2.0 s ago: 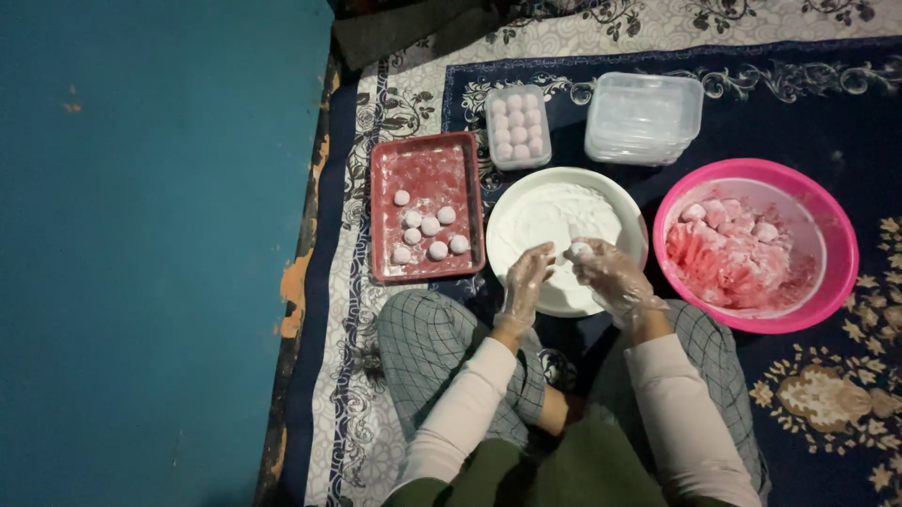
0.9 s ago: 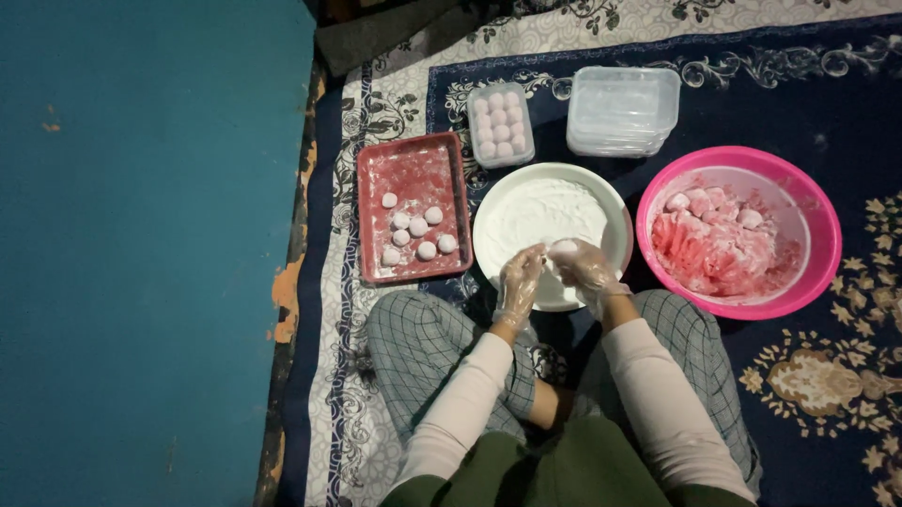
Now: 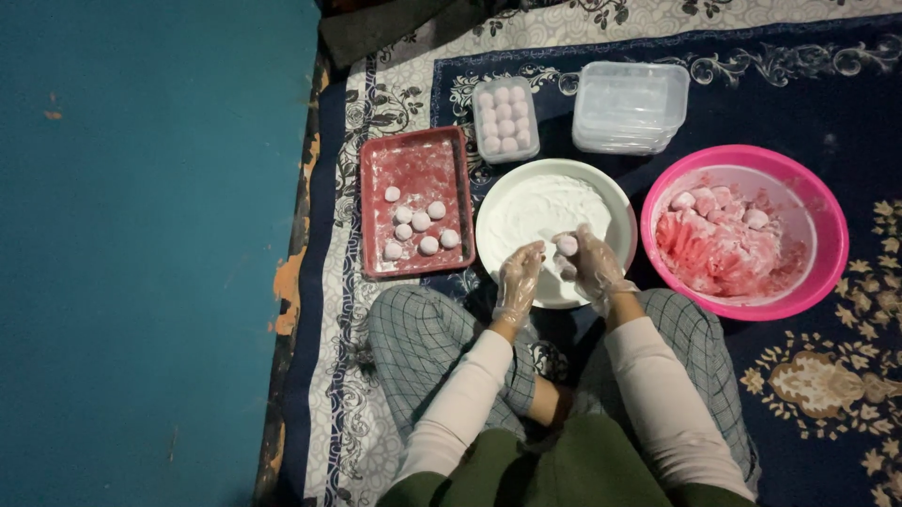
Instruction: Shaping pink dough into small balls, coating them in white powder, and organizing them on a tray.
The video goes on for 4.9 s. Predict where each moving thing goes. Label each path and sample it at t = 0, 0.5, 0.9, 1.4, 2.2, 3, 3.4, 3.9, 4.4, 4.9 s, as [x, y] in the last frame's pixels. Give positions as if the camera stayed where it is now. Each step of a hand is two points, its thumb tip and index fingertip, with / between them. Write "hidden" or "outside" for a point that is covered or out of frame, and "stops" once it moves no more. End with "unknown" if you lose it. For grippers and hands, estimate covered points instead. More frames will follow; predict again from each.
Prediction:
powder-coated dough ball: [567, 245] [561, 258] [552, 258] [504, 239] [437, 212] [436, 223] stops
left hand: [536, 253]/[543, 245] [548, 252]/[555, 243] [551, 246]/[556, 238] [520, 233]/[521, 233] [451, 213]/[431, 218] [480, 247]/[489, 240] [470, 249]/[481, 244] [475, 249]/[484, 245] [472, 251]/[483, 245] [463, 263]/[477, 255]
right hand: [574, 224]/[555, 235] [561, 242]/[562, 248] [565, 237]/[569, 238] [565, 243]/[577, 227] [567, 241]/[577, 230] [591, 225]/[593, 227] [715, 240]/[718, 248] [699, 280]/[728, 285] [710, 260]/[732, 271] [725, 272]/[732, 278]

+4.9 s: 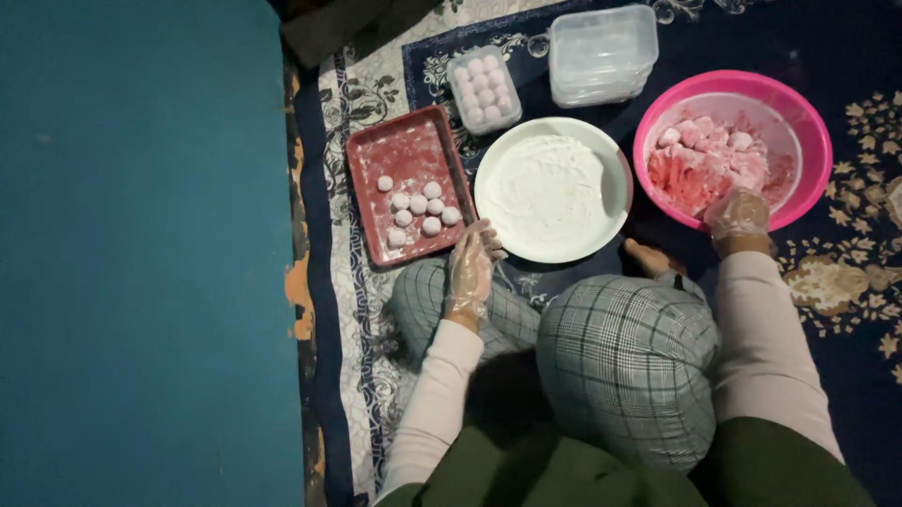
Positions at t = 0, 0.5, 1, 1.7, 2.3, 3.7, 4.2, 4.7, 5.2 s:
left hand: [475, 231]/[486, 222] [471, 236]/[483, 226] [457, 240]/[470, 227] [476, 227]/[487, 217] [514, 212]/[520, 195] [530, 147]/[537, 144] [547, 173]/[554, 169] [612, 182]/[617, 181] [645, 179]/[641, 179]
right hand: [722, 198]/[728, 203] [712, 209]/[719, 211] [698, 206]/[721, 203] [785, 118]/[807, 126] [716, 146]/[716, 128] [653, 149]/[665, 124] [645, 147]/[655, 146] [652, 165]/[656, 167] [655, 161]/[659, 163]

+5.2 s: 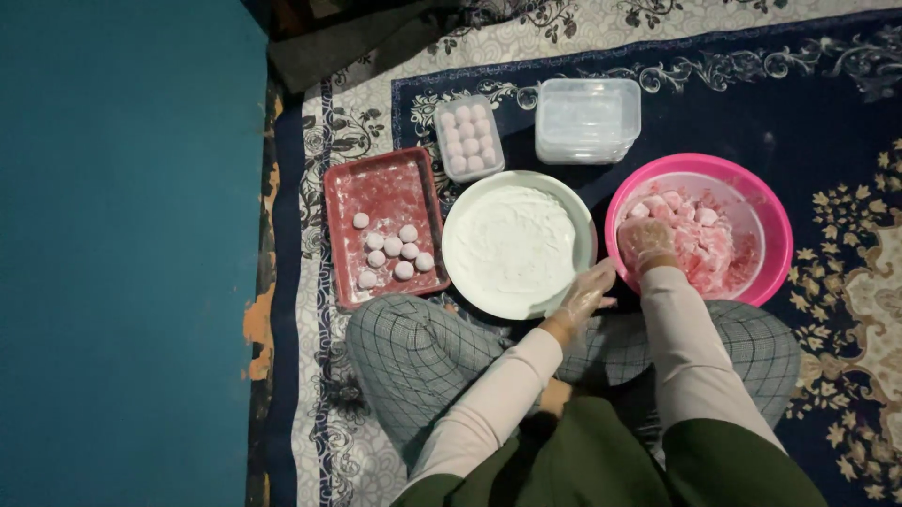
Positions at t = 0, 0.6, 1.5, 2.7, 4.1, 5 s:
small piece of pink dough: hidden hidden hidden hidden [556, 255] [557, 273]
left hand: [616, 265]/[614, 258] [627, 290]/[622, 263] [606, 312]/[626, 276] [610, 307]/[623, 273] [549, 240]/[570, 234] [566, 260]/[572, 242]
right hand: [630, 237]/[634, 238] [624, 241]/[626, 234] [629, 242]/[630, 248] [668, 259]/[677, 262] [562, 267]/[552, 248] [591, 242]/[593, 231]

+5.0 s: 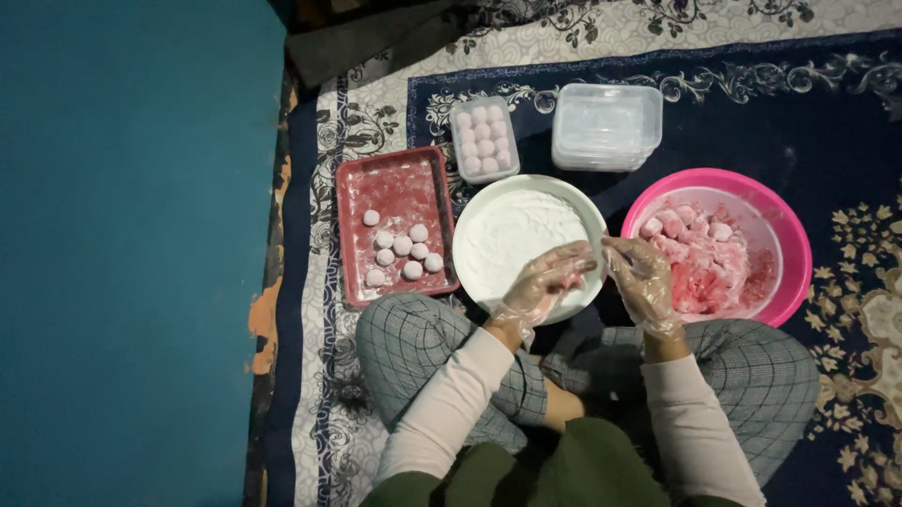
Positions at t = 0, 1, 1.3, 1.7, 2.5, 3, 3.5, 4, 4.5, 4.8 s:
small piece of pink dough: [567, 279] [568, 270] [578, 283] [550, 281] [582, 260] [566, 268] [574, 259] [551, 272] [555, 261] [554, 262]
left hand: [576, 266]/[584, 248] [566, 259]/[581, 235] [578, 270]/[593, 252] [536, 241]/[547, 274] [558, 239]/[576, 223] [575, 245]/[583, 274] [556, 242]/[576, 219] [544, 246]/[559, 255] [539, 242]/[564, 246] [540, 245]/[564, 248]
right hand: [603, 248]/[605, 238] [570, 265]/[577, 257] [581, 263]/[588, 265] [593, 251]/[589, 248] [578, 267]/[583, 250] [563, 275]/[571, 255] [574, 265]/[581, 254] [632, 242]/[640, 240] [656, 251]/[645, 248] [649, 265]/[640, 268]

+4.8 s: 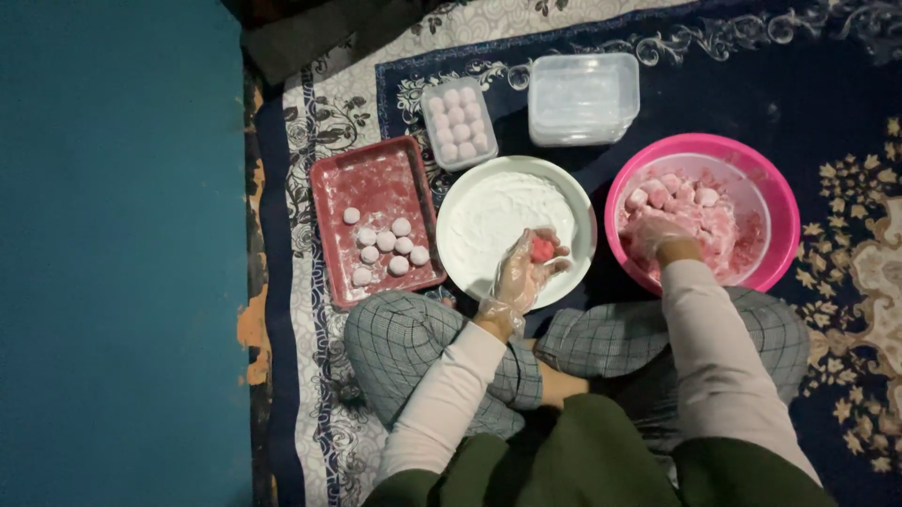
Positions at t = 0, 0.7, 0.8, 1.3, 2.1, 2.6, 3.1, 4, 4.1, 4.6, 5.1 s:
small piece of pink dough: [541, 248] [539, 251] [540, 252] [539, 252] [538, 253] [540, 250] [544, 247] [549, 248] [550, 249] [567, 239] [562, 243]
left hand: [525, 232]/[551, 233] [526, 228]/[548, 234] [528, 229]/[549, 234] [528, 232]/[547, 236] [527, 229]/[546, 236] [530, 229]/[549, 236] [528, 227]/[558, 227] [539, 230]/[558, 219] [548, 235]/[558, 218] [564, 246]/[565, 217] [563, 247]/[566, 235]
right hand: [639, 242]/[631, 245] [639, 233]/[633, 225] [643, 227]/[643, 222] [620, 221]/[631, 216] [652, 206]/[650, 212] [662, 213]/[663, 217] [657, 192]/[656, 184] [545, 260]/[558, 228] [549, 262]/[559, 228] [558, 245]/[557, 231] [561, 256]/[554, 223]

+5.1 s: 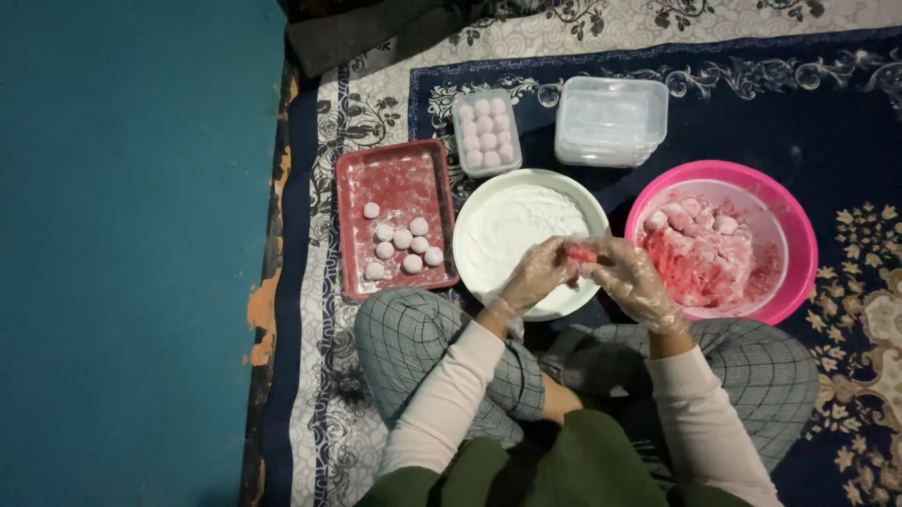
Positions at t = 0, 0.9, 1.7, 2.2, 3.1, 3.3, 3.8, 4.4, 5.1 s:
small piece of pink dough: [581, 253] [578, 262] [587, 255] [560, 247] [566, 260] [569, 264] [589, 266] [581, 252] [566, 252]
left hand: [582, 258]/[585, 247] [575, 268]/[573, 270] [578, 257]/[584, 268] [565, 245]/[569, 251] [574, 257]/[566, 266] [567, 256]/[560, 273] [584, 273]/[576, 287] [577, 267]/[576, 279] [563, 246]/[568, 247]
right hand: [579, 266]/[576, 233] [576, 250]/[574, 251] [579, 257]/[587, 240] [578, 254]/[572, 238] [572, 262]/[567, 252] [583, 256]/[578, 249] [599, 239]/[595, 245] [587, 236]/[595, 225] [620, 222]/[604, 216]

